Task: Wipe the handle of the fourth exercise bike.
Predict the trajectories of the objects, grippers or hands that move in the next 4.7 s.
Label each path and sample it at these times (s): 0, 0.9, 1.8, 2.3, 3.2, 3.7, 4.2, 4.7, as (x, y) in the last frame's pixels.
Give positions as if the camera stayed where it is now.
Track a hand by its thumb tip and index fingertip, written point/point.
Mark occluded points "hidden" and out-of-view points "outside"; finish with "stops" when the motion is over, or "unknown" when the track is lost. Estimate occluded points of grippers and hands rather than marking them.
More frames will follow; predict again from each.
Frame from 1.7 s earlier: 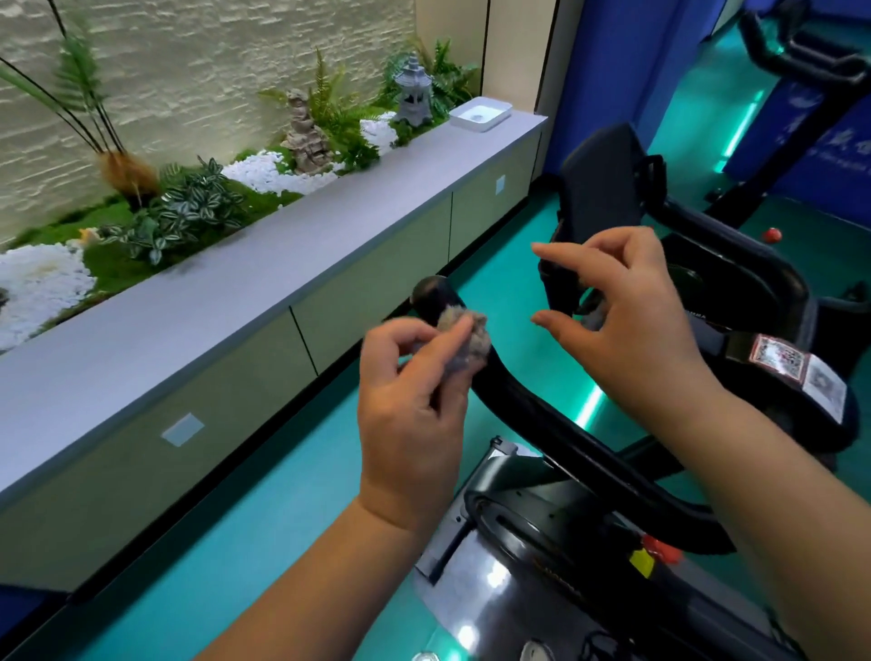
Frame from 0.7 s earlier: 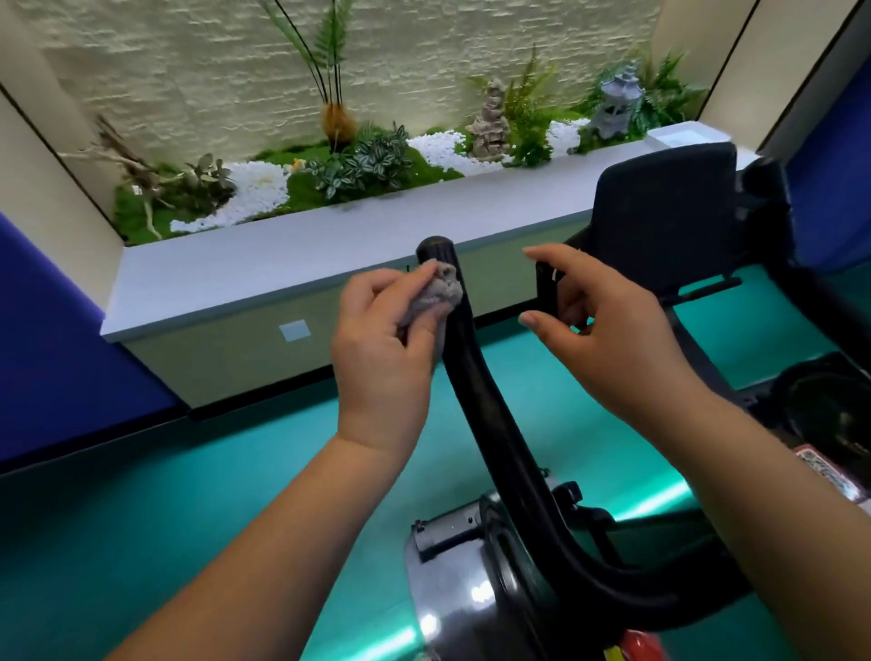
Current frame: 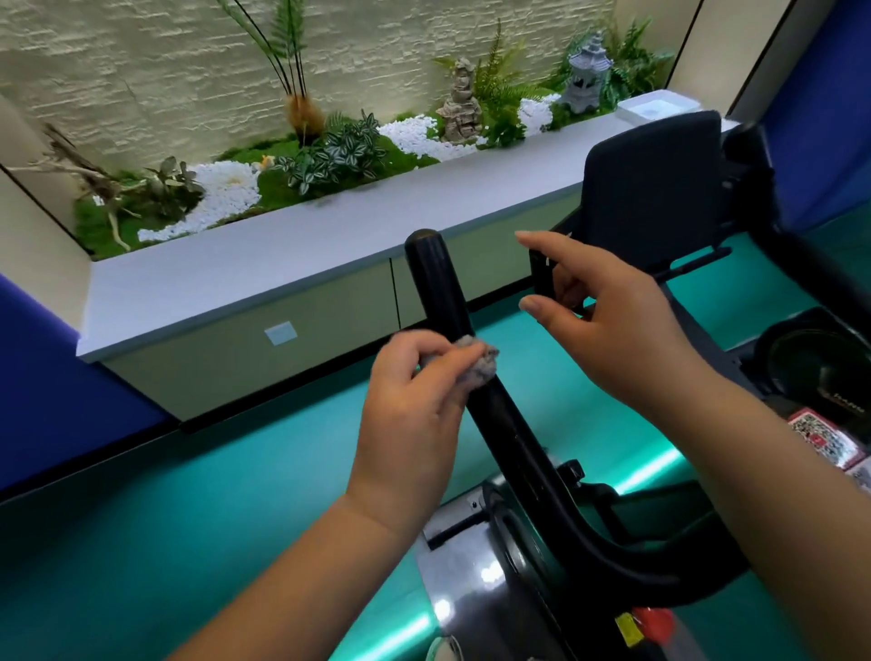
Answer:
gray cleaning cloth: (471, 365) (481, 307) (433, 375) (499, 351) (511, 372) (520, 384) (521, 395) (550, 434)
left hand: (472, 358)/(472, 337) (478, 313)/(478, 291) (415, 339)/(415, 319) (511, 331)/(512, 319) (534, 380)/(515, 368) (548, 411)/(518, 393) (558, 400)/(529, 386) (593, 441)/(555, 425)
right hand: (525, 298)/(521, 225) (542, 304)/(525, 219) (532, 295)/(519, 227) (536, 299)/(521, 223) (554, 288)/(528, 222) stops

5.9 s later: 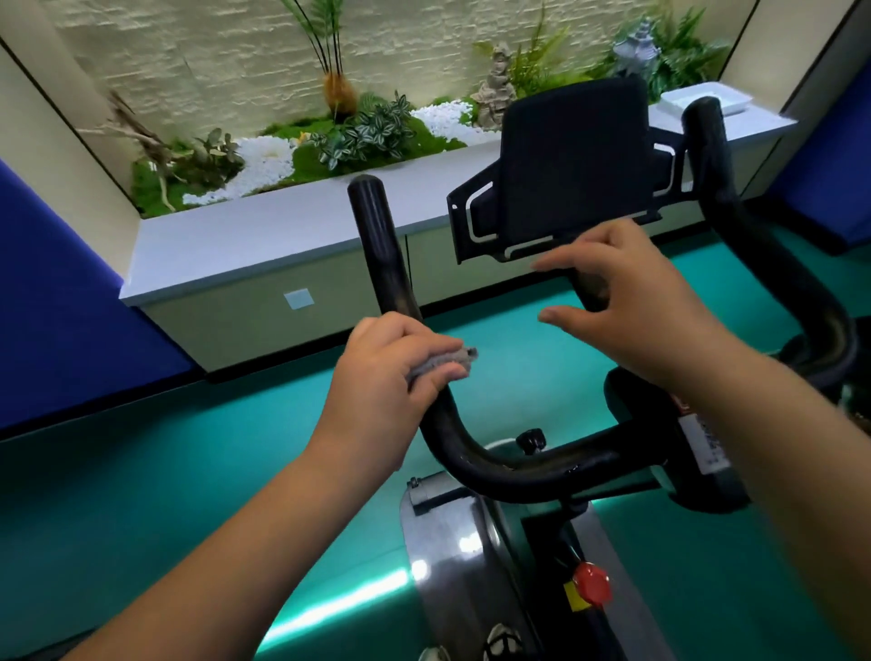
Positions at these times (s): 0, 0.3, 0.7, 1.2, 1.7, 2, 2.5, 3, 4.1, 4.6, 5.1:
gray cleaning cloth: (441, 361) (435, 356) (449, 374) (459, 387) (458, 381) (489, 435) (511, 449) (563, 462) (648, 447) (559, 446) (529, 454)
left hand: (461, 359)/(456, 338) (448, 351)/(454, 333) (449, 373)/(461, 356) (460, 379)/(464, 363) (461, 381)/(458, 361) (496, 430)/(489, 409) (508, 452)/(501, 417) (563, 464)/(560, 434) (676, 466)/(663, 438) (605, 433)/(606, 414) (583, 447)/(593, 441)
right hand: (538, 315)/(531, 261) (567, 347)/(571, 292) (575, 347)/(576, 292) (585, 348)/(576, 308) (604, 340)/(581, 314) (611, 342)/(586, 318) (634, 346)/(606, 343) (637, 346)/(610, 341) (645, 349)/(616, 351) stops

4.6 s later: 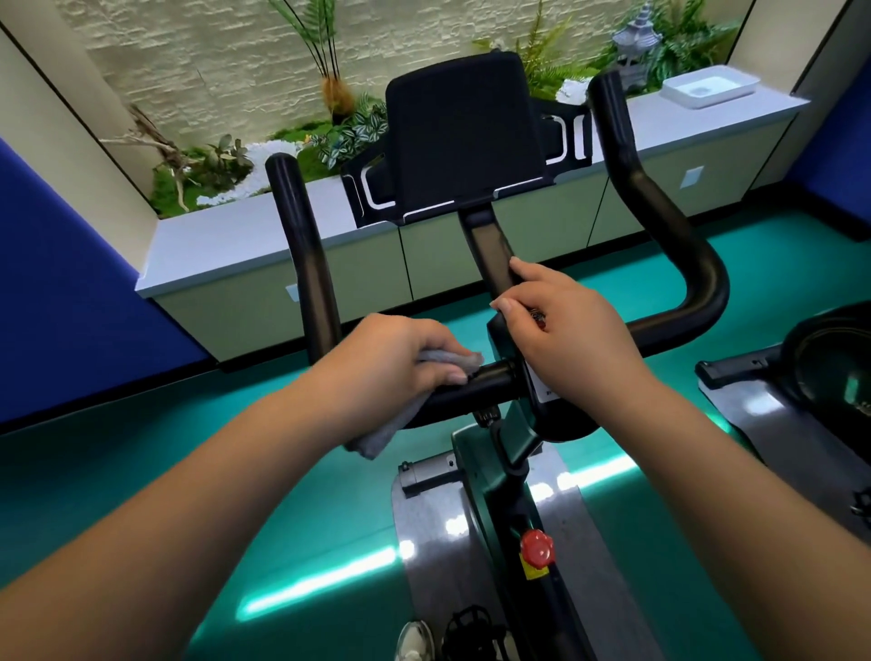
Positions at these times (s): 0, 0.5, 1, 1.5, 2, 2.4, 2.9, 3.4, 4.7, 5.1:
gray cleaning cloth: (425, 382) (389, 384) (367, 377) (376, 377) (439, 519) (490, 484) (496, 476) (489, 473) (310, 414) (305, 381)
left hand: (464, 370)/(472, 355) (442, 381)/(447, 374) (383, 387)/(404, 381) (386, 374)/(402, 378) (460, 479)/(473, 457) (490, 426)/(484, 412) (492, 413)/(481, 410) (486, 416)/(474, 410) (314, 384)/(295, 380) (318, 370)/(298, 359)
right hand: (507, 300)/(491, 304) (508, 299)/(491, 308) (507, 299)/(492, 310) (510, 299)/(492, 305) (508, 299)/(491, 304) (510, 298)/(494, 304) (509, 298)/(493, 306) (509, 299)/(491, 308) (375, 367)/(365, 366) (374, 366)/(361, 363)

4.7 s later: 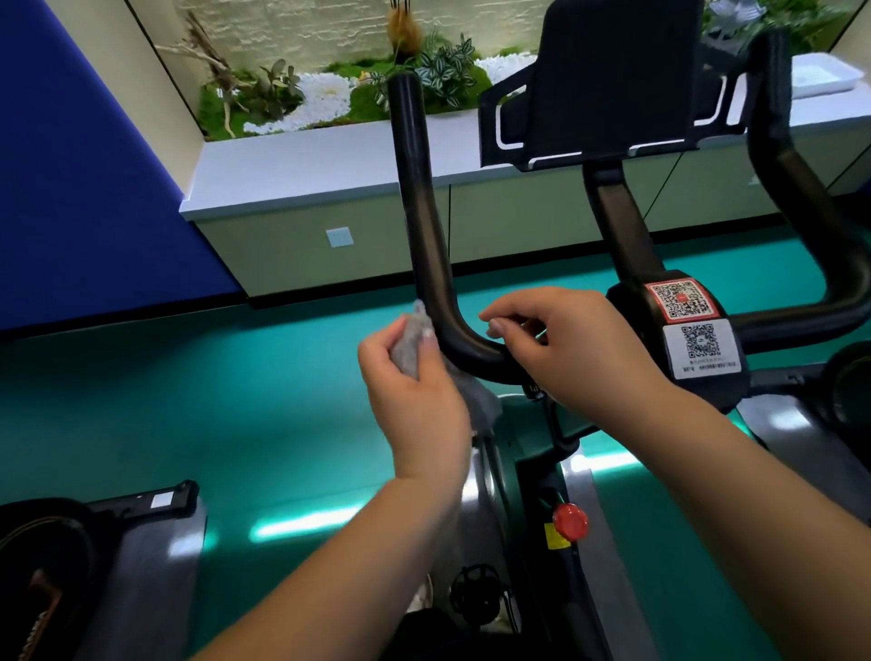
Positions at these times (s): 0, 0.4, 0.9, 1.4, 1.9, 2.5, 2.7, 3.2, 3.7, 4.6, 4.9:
gray cleaning cloth: (421, 357) (423, 321) (404, 256) (397, 209) (388, 167) (399, 93) (412, 160) (429, 176) (428, 179) (322, 313) (241, 381)
left hand: (425, 327)/(412, 319) (434, 313)/(421, 297) (420, 245)/(412, 229) (412, 203)/(408, 187) (400, 162)/(396, 147) (400, 89)/(408, 68) (411, 149)/(419, 133) (435, 169)/(443, 159) (426, 173)/(443, 157) (308, 241)/(307, 273) (210, 325)/(170, 298)
right hand: (494, 318)/(479, 316) (492, 317)/(475, 312) (454, 276)/(442, 232) (443, 271)/(438, 223) (441, 245)/(440, 197) (439, 239)/(434, 197) (437, 239)/(432, 198) (438, 241)/(433, 198) (437, 242)/(435, 200) (322, 337)/(314, 236) (250, 400)/(220, 329)

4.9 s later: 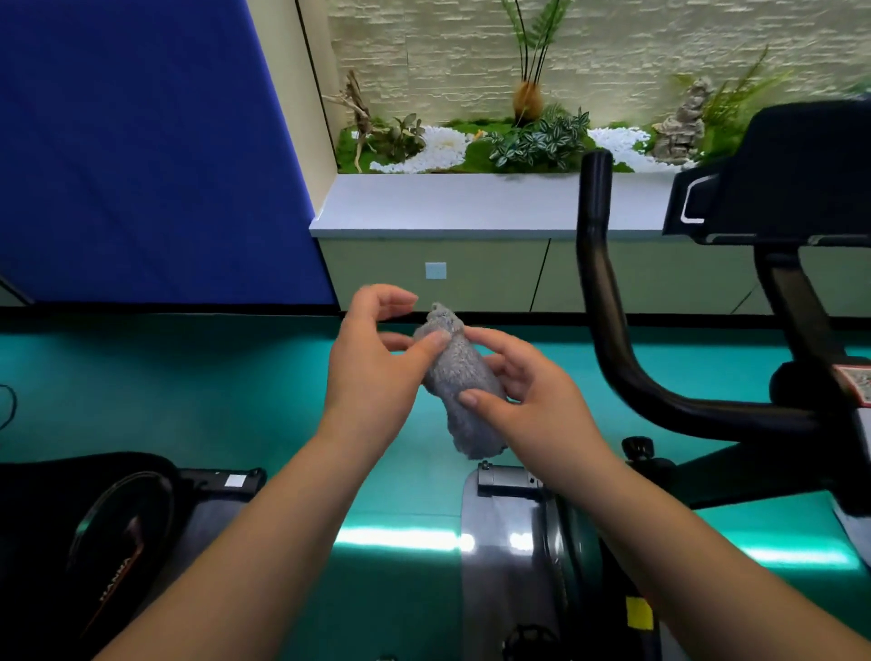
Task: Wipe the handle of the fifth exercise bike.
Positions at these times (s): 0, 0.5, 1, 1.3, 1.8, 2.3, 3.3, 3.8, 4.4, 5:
gray cleaning cloth: (461, 382) (314, 426) (227, 495) (152, 549) (9, 557) outside outside outside outside outside
left hand: (442, 331)/(423, 304) (321, 449)/(324, 372) (235, 492)/(214, 468) (142, 561)/(142, 511) outside outside outside outside outside outside
right hand: (460, 399)/(458, 336) (323, 450)/(330, 403) (232, 492)/(219, 436) (148, 540)/(149, 502) outside/(5, 493) outside outside outside outside outside

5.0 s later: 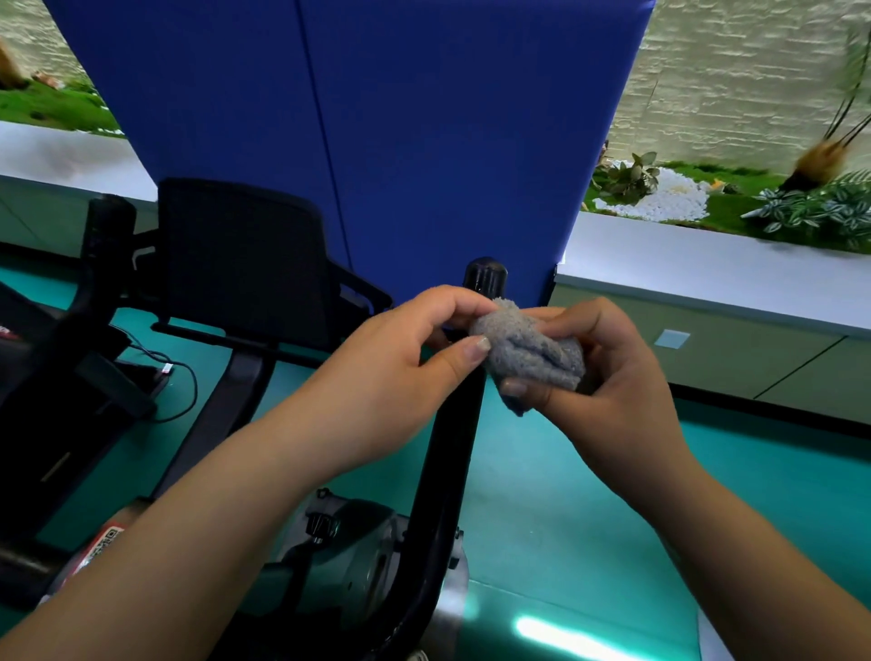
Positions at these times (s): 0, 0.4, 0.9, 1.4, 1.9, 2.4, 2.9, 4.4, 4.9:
gray cleaning cloth: (527, 350) (510, 304) (519, 334) (522, 364) (513, 350) (491, 348) (471, 310) (518, 260) (530, 268)
left hand: (491, 341)/(513, 315) (397, 292)/(402, 282) (396, 290)/(407, 303) (400, 290)/(405, 312) (407, 298)/(412, 314) (402, 327)/(414, 267) (407, 325)/(417, 266) (408, 318)/(417, 271) (403, 318)/(414, 276)
right hand: (495, 392)/(544, 344) (491, 325)/(501, 272) (486, 350)/(522, 332) (496, 366)/(512, 329) (483, 363)/(497, 332) (466, 360)/(469, 333) (449, 318)/(446, 293) (497, 262)/(509, 231) (516, 260)/(521, 236)

